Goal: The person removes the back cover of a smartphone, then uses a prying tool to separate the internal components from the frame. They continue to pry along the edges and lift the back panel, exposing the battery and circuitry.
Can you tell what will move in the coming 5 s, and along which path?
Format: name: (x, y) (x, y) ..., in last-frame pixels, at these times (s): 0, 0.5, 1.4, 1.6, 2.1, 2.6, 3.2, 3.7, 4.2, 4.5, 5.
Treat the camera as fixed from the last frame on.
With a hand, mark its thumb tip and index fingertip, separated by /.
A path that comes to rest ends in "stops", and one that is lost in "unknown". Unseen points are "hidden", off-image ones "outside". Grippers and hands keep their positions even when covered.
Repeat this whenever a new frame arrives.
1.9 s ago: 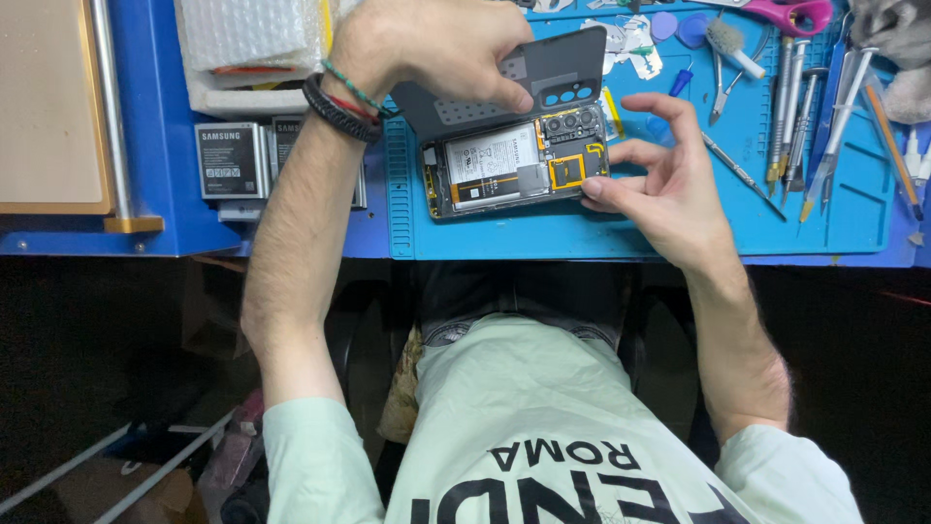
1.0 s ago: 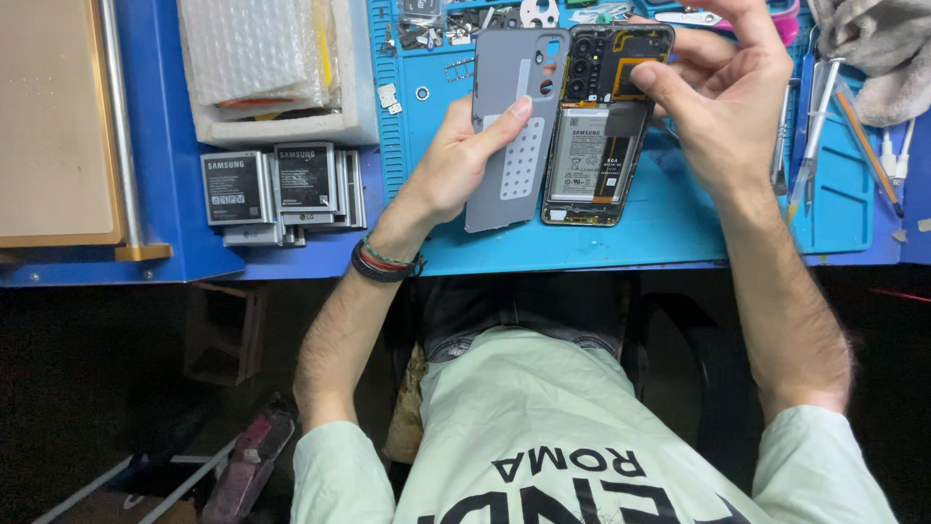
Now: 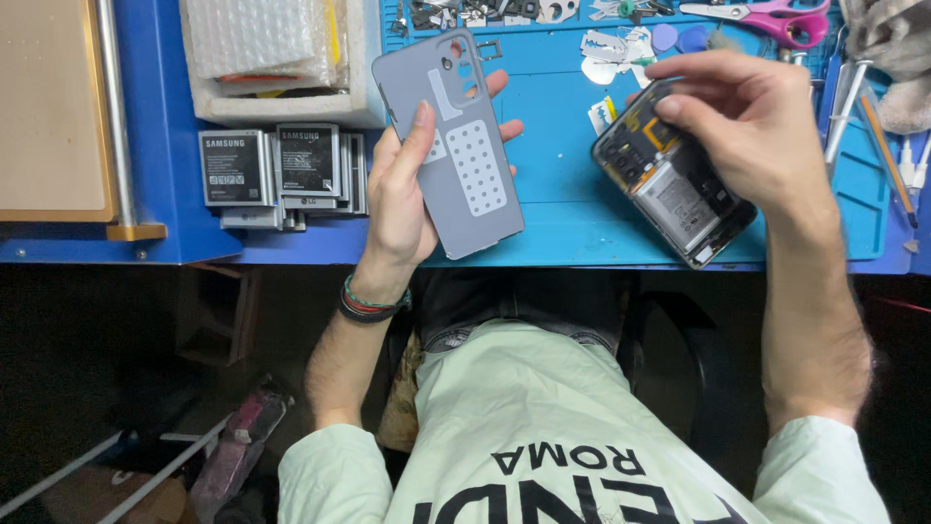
opened smartphone body: (676, 178) (624, 210) (629, 211) (629, 211) (629, 211) (629, 211) (629, 211) (629, 211) (629, 211) (629, 211) (618, 211)
gray phone back cover: (449, 144) (436, 154) (463, 168) (459, 168) (459, 167) (456, 161) (450, 164) (451, 164) (459, 155) (469, 134) (469, 134)
SIM card tray: (487, 49) (487, 49) hidden hidden (463, 60) (444, 98) stops
left hand: (424, 109)/(461, 67) (408, 124)/(447, 70) (434, 171)/(405, 93) (453, 176)/(429, 97) (494, 258)/(489, 222) (510, 255)/(489, 211) (497, 246)/(493, 211) (494, 244)/(493, 210) (499, 225)/(495, 185) (503, 212)/(507, 180) (567, 250)/(560, 157)
right hand: (655, 105)/(653, 72) (561, 187)/(553, 166) (492, 53)/(490, 41) (493, 51)/(502, 56) (488, 54)/(463, 52) (459, 49)/(445, 51) (454, 50)/(441, 63) (449, 42)/(458, 54) unknown

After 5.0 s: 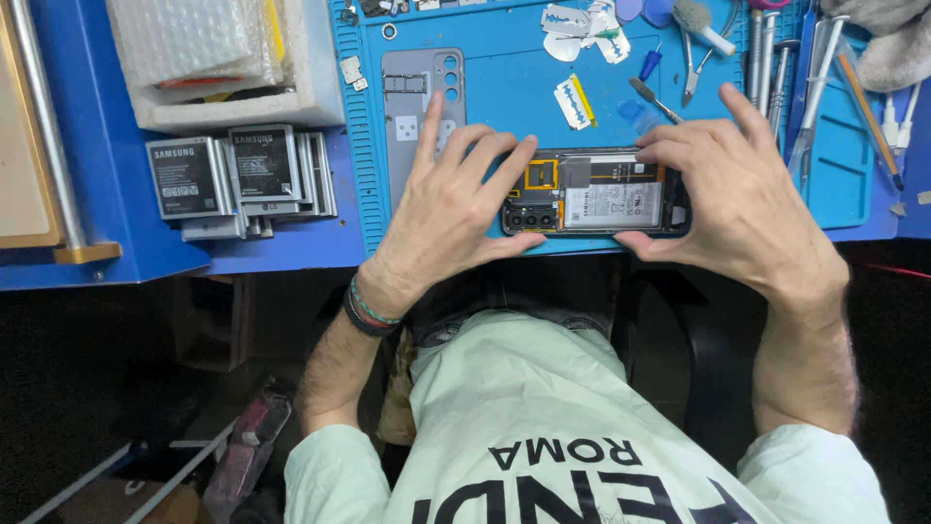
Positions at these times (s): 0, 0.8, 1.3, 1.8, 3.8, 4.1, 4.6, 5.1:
opened smartphone body: (595, 192) (566, 187) (561, 164) (557, 132) (568, 133) stops
razor blade with yellow edge: (575, 102) (570, 96) (592, 36) hidden hidden hidden (482, 29) (489, 30)
left hand: (545, 236)/(529, 140) (526, 232)/(498, 116) (526, 213)/(474, 100) (514, 186)/(460, 85) (558, 187)/(540, 79) stops
right hand: (620, 231)/(648, 150) (561, 119)/(582, 76) (594, 36)/(609, 27) outside/(698, 15) outside (620, 7)/outside (487, 33)/(483, 2) unknown

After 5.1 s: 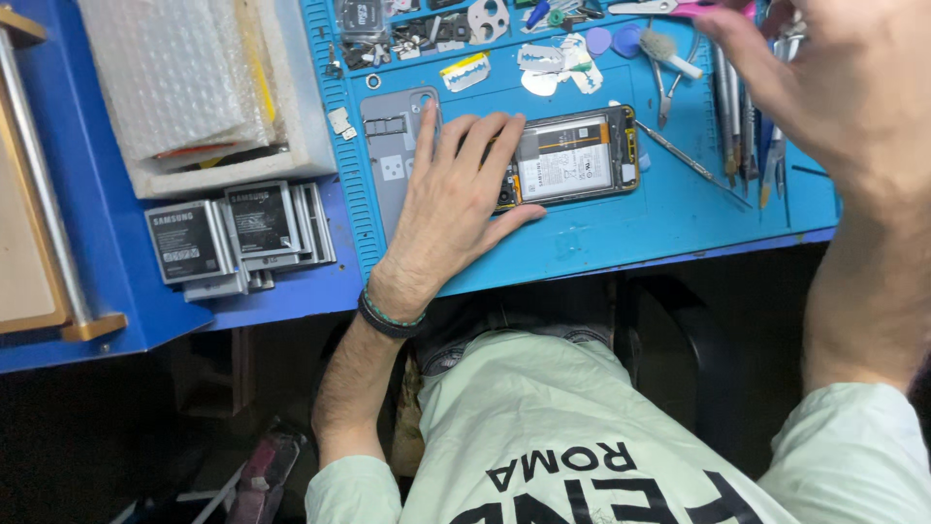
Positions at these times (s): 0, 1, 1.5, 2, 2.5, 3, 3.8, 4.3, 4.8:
metal prying spatula: (688, 160) (710, 146) (708, 155) (708, 155) (708, 155) (708, 155) (709, 146) stops
silver precision screwdriver: (748, 98) (748, 98) (751, 92) (683, 139) (728, 153) (795, 91) (770, 89) stops
translucent blue plastic piece: (641, 160) (641, 160) (641, 160) (641, 160) (680, 128) hidden hidden hidden hidden

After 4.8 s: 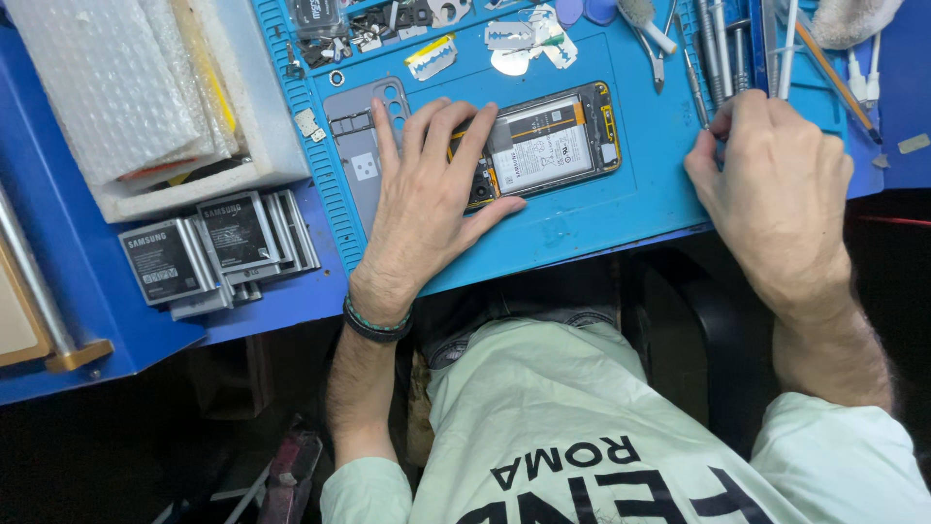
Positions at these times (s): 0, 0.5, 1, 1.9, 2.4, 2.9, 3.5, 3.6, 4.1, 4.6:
metal prying spatula: (700, 108) (728, 127) (749, 165) (743, 86) (732, 112) stops
left hand: (527, 201)/(488, 109) (533, 209)/(489, 104) (587, 201)/(572, 67) (594, 180)/(568, 78) (590, 181)/(561, 85) stops
right hand: (713, 135)/(733, 132) (753, 169)/(768, 150) (686, 154)/(701, 153) (642, 104)/(665, 97) (631, 122)/(660, 119) (631, 114)/(662, 111) (630, 117)/(658, 115) stops

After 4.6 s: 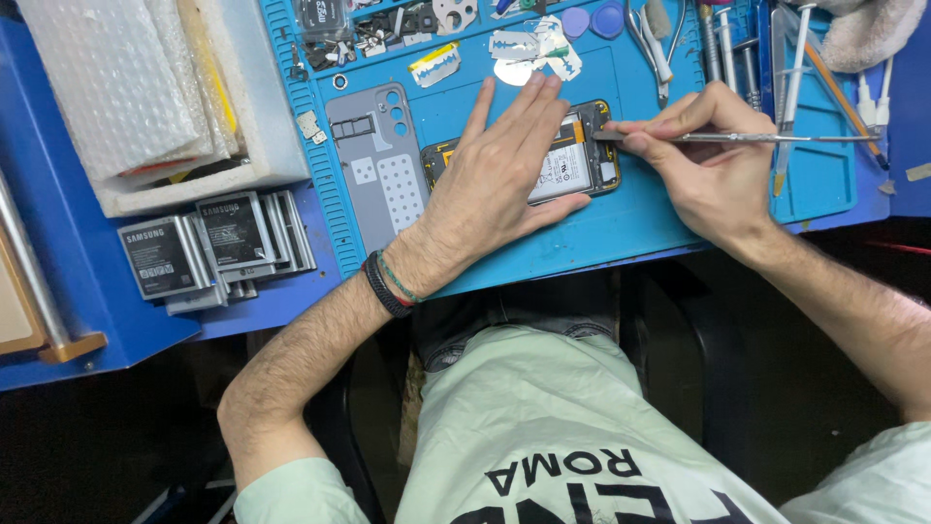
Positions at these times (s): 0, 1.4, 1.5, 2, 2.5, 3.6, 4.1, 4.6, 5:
metal prying spatula: (732, 137) (727, 148) (727, 139) (737, 108) (636, 137) (610, 125) stops
right hand: (624, 137)/(657, 140) (621, 140)/(652, 142) (622, 136)/(656, 137) (687, 104)/(707, 104) (670, 133)/(674, 136) (613, 131)/(612, 134) (621, 139)/(618, 139) (623, 157)/(622, 155) (619, 172)/(629, 173)

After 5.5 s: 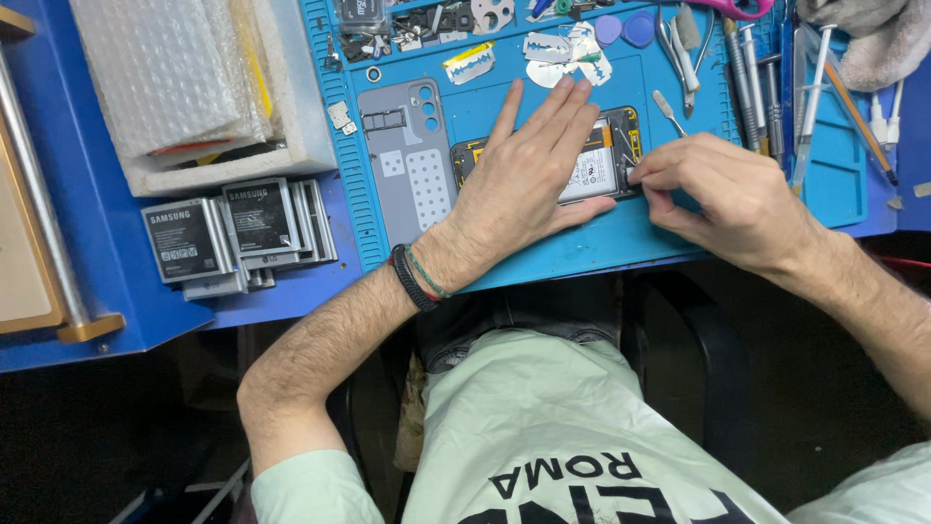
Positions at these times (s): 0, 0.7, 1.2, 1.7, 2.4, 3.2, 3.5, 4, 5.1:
right hand: (644, 186)/(657, 189) (652, 157)/(671, 129) (618, 160)/(646, 160) (632, 158)/(637, 158) (655, 184)/(658, 176) (631, 133)/(632, 117) (639, 115)/(642, 117) (634, 113)/(642, 112) (697, 122)/(725, 138)

